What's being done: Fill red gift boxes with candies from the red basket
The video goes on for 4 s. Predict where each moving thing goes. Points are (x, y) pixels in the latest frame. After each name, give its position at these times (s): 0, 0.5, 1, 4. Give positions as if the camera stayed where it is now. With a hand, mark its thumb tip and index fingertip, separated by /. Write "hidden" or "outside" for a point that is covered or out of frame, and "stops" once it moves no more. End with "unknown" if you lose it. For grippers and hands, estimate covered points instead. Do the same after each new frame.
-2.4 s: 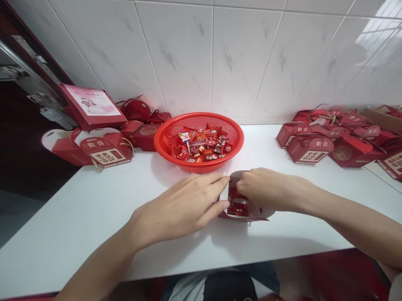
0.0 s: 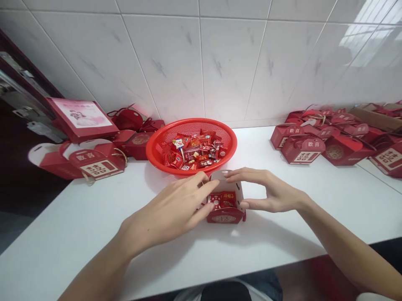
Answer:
red gift box with round gold emblem and red cord: (224, 203) (224, 200) (224, 202) (246, 177)
left hand: (213, 200)/(218, 191) (230, 210)/(217, 211) (220, 198)/(205, 202) (240, 235)/(245, 215)
right hand: (239, 206)/(225, 183) (229, 193)/(227, 170) (233, 186)/(223, 188) (241, 193)/(267, 157)

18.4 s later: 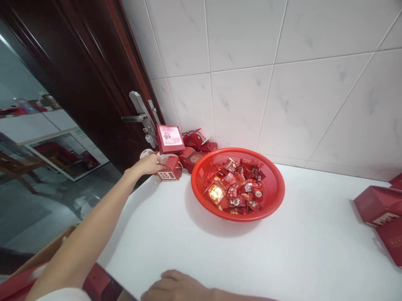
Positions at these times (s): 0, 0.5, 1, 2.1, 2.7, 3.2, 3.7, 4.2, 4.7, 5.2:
red gift box with white interior and gold cord: (169, 168) (173, 223) (183, 242) (184, 240) (181, 238) (197, 245) (208, 266) (214, 271) (202, 258) (195, 250)
red gift box with pink picture panel: (170, 138) (170, 138) (151, 179) (176, 161) stops
left hand: (162, 169)/(163, 171) (158, 214)/(161, 219) (140, 176)/(136, 173) (181, 176)/(181, 181) (166, 233)/(189, 219) (188, 231)/(199, 220) (191, 273)/(213, 223) (200, 288)/(204, 221) (183, 253)/(187, 218) (179, 241)/(180, 215)

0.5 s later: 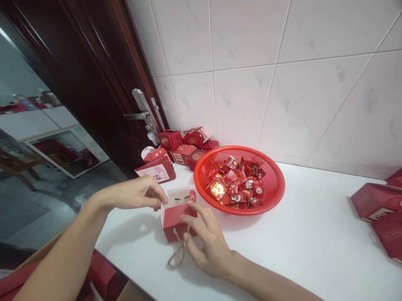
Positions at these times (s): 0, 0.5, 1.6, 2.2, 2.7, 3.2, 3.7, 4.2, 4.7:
red gift box with white interior and gold cord: (178, 216) (188, 234) (188, 232) (185, 230) (201, 236) (212, 256) (217, 261) (205, 249) (198, 242)
red gift box with pink picture panel: (155, 172) (153, 175) (178, 158) stops
left hand: (163, 206)/(166, 212) (144, 171)/(139, 169) (185, 171)/(185, 176) (171, 225)/(192, 213) (192, 223)/(202, 214) (196, 262)/(216, 216) (205, 276)/(207, 215) (188, 244)/(190, 212) (184, 233)/(183, 210)
right hand: (188, 235)/(180, 220) (195, 243)/(188, 230) (197, 239)/(190, 229) (187, 241)/(192, 224) (217, 255)/(207, 253) outside/(220, 292) outside/(240, 270) (217, 293)/(224, 255) (207, 282)/(216, 244)

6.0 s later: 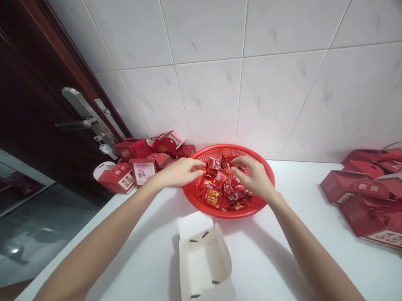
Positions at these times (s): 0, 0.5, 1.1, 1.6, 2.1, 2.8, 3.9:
flat dark red candy packet: hidden (243, 162) (236, 155) (245, 160) (246, 160) (248, 159) (258, 153)
lollipop with white stick: hidden hidden hidden hidden hidden (239, 169) (227, 150)
left hand: (204, 171)/(208, 170) (228, 164)/(232, 155) (236, 167)/(243, 148) (214, 168)/(216, 167) (220, 180)/(220, 171) (233, 174)/(236, 173) (236, 155)/(233, 151)
right hand: (234, 167)/(231, 165) (239, 160)/(238, 158) (239, 160)/(240, 158) (246, 157)/(250, 157) (247, 157)/(249, 157) (250, 154)/(252, 154) (261, 150)/(261, 150)

